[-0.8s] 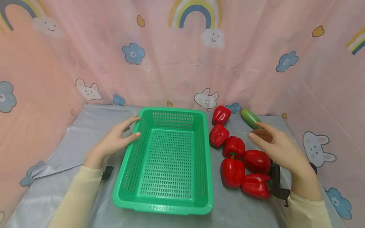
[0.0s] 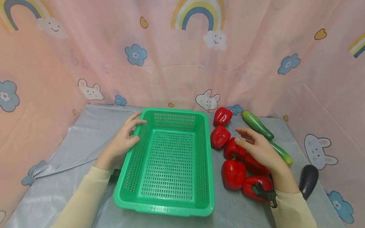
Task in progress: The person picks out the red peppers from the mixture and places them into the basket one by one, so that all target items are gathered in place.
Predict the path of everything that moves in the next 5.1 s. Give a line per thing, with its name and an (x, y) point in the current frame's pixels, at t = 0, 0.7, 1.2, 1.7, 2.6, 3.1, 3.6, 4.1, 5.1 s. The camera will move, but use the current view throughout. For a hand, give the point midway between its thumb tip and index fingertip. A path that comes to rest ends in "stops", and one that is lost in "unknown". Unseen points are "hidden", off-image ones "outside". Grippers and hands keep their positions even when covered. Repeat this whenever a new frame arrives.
red bell pepper: (234, 149) (234, 149) (234, 149) (235, 146) (233, 132) (224, 123) (212, 118) (199, 114) (171, 105)
right hand: (240, 134) (235, 142) (236, 143) (238, 140) (238, 126) (232, 120) (219, 113) (206, 108) (177, 100)

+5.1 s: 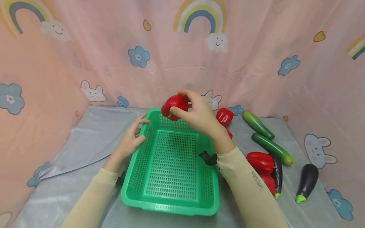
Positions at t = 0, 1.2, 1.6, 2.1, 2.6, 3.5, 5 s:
red bell pepper: (175, 107) (162, 113) (161, 118) (161, 123) (161, 129) (160, 134) (162, 134)
right hand: (180, 101) (167, 108) (166, 113) (164, 120) (163, 126) (162, 131) (163, 126)

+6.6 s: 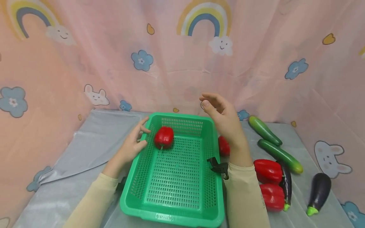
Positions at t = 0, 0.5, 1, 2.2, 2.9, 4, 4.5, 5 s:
red bell pepper: (229, 122) (229, 122) (229, 122) (228, 121) (227, 121) (230, 112) (231, 103) (229, 97)
right hand: (208, 100) (235, 92) (237, 99) (230, 115) (231, 118) (235, 108) (238, 101) (235, 94)

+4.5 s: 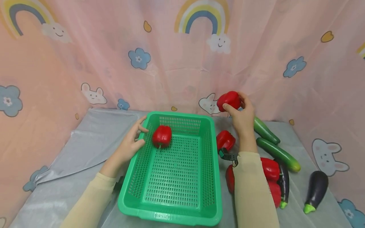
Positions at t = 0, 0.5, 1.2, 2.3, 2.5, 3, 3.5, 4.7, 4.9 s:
red bell pepper: (229, 101) (226, 96) (215, 90) (181, 114) (180, 118) (180, 127) (182, 133) (180, 138) (180, 138)
right hand: (236, 99) (233, 93) (221, 87) (186, 110) (184, 113) (183, 124) (185, 129) (182, 135) (182, 135)

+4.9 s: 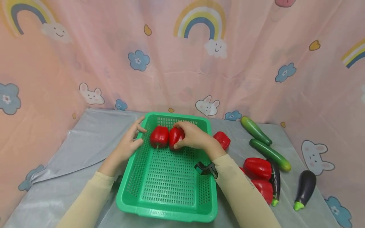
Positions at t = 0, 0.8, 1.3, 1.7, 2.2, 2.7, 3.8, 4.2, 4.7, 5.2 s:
right hand: (179, 135) (180, 126) (185, 116) (195, 114) (217, 112) (223, 111) (224, 122) (221, 131) (219, 137) (220, 138)

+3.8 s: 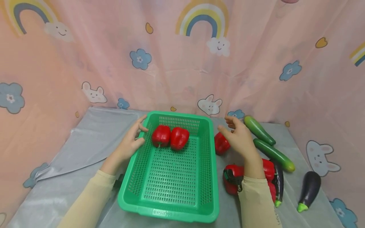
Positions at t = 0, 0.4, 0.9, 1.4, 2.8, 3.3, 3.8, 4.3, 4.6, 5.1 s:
red bell pepper: (222, 143) (222, 143) (222, 143) (222, 141) (233, 120) (224, 118) (207, 118) (186, 125) (177, 130) (172, 135)
right hand: (226, 122) (223, 131) (222, 137) (222, 137) (234, 115) (226, 113) (210, 114) (193, 121) (184, 126) (179, 130)

